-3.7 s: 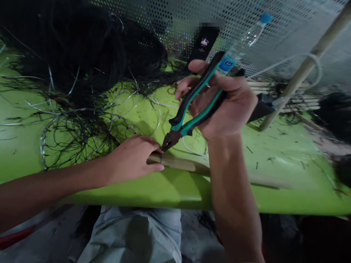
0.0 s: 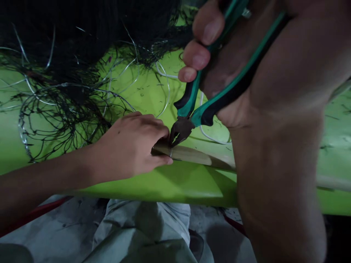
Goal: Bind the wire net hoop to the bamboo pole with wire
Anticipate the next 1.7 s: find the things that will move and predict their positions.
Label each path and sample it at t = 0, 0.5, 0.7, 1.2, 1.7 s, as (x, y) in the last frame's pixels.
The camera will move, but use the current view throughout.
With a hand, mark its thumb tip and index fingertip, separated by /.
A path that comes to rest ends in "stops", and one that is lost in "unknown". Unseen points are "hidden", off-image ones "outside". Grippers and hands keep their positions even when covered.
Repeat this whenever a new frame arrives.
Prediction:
green and black pliers: (214, 77) (205, 79) (184, 98) (294, 20) hidden
left hand: (169, 156)/(159, 146) (170, 155)/(164, 142) (169, 155)/(161, 138) (170, 155)/(166, 140) (168, 151)/(173, 140)

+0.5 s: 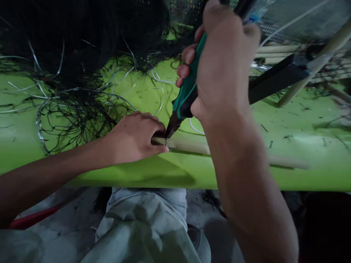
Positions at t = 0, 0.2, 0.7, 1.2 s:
green and black pliers: (189, 84) (176, 98) (233, 53) (229, 48)
left hand: (166, 146)/(161, 136) (166, 145)/(159, 133) (166, 145)/(162, 134) (164, 142)/(168, 133)
right hand: outside/(209, 40) (173, 12)/(185, 41) unknown

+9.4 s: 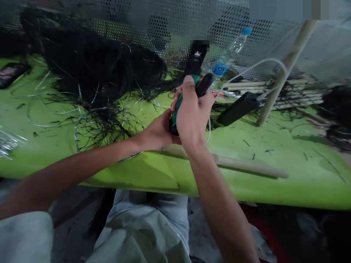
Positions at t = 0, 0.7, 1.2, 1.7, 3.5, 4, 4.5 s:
green and black pliers: (182, 106) (185, 100) (189, 103) (189, 108) stops
left hand: (189, 136)/(188, 111) (182, 136)/(180, 129) (182, 138)/(183, 130) (195, 136)/(185, 126) (167, 151)/(166, 143) (167, 150)/(164, 145) (167, 151)/(162, 145)
right hand: (187, 72)/(181, 93) (206, 71)/(176, 62) (189, 54)/(174, 81) (190, 68)/(183, 82) (219, 60)/(188, 79) unknown

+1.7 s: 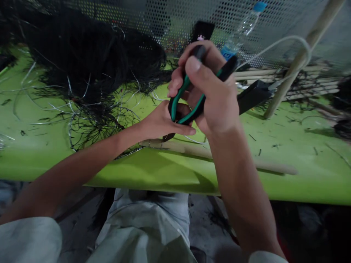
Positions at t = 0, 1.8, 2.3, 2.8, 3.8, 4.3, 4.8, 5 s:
green and black pliers: (191, 99) (192, 99) (191, 99) (191, 98) (174, 93) (163, 89) (182, 92) (182, 90)
left hand: (198, 132)/(186, 120) (167, 148)/(166, 139) (167, 147)/(163, 141) (167, 148)/(161, 142) (166, 150)/(161, 142) (172, 145)/(175, 126) (189, 124)/(186, 112) (186, 126)/(183, 114)
right hand: (194, 41)/(184, 64) (229, 37)/(190, 64) unknown

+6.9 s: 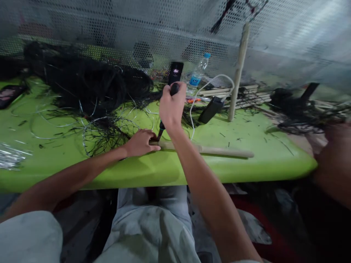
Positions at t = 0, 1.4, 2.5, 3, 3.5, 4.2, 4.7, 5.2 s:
green and black pliers: (166, 115) (174, 107) (173, 112) (178, 111) (170, 111) (167, 109) (166, 113) (184, 105)
right hand: (170, 82)/(172, 84) (182, 90)/(174, 87) (193, 80)/(168, 92) (194, 90)/(170, 90) (188, 81)/(160, 94) (181, 81)/(167, 98) (165, 77)/(166, 98) (192, 75)/(179, 87)

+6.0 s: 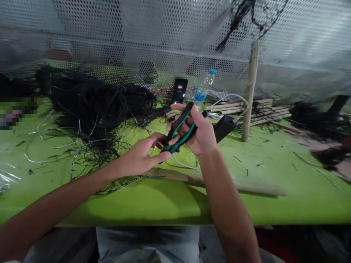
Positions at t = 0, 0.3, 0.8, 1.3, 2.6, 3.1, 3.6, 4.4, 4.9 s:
green and black pliers: (180, 131) (173, 136) (175, 133) (178, 132) (169, 139) (172, 136) (172, 136) (171, 137) (174, 133)
left hand: (169, 151)/(169, 143) (171, 145)/(168, 144) (171, 147)/(168, 145) (155, 178)/(153, 172) (156, 177)/(153, 171) (155, 178)/(153, 170) (154, 175)/(152, 170) (176, 165)/(172, 145) (175, 160)/(173, 149)
right hand: (190, 103)/(170, 103) (195, 107)/(175, 97) (192, 105)/(171, 125) (199, 98)/(177, 113) (180, 102)/(163, 133) (189, 114)/(162, 121) unknown

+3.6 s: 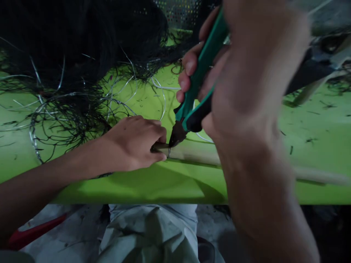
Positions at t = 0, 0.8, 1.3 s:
green and black pliers: (206, 86) (213, 82) (228, 67)
left hand: (161, 152)/(159, 145) (207, 145)/(198, 107) (201, 134)/(199, 115)

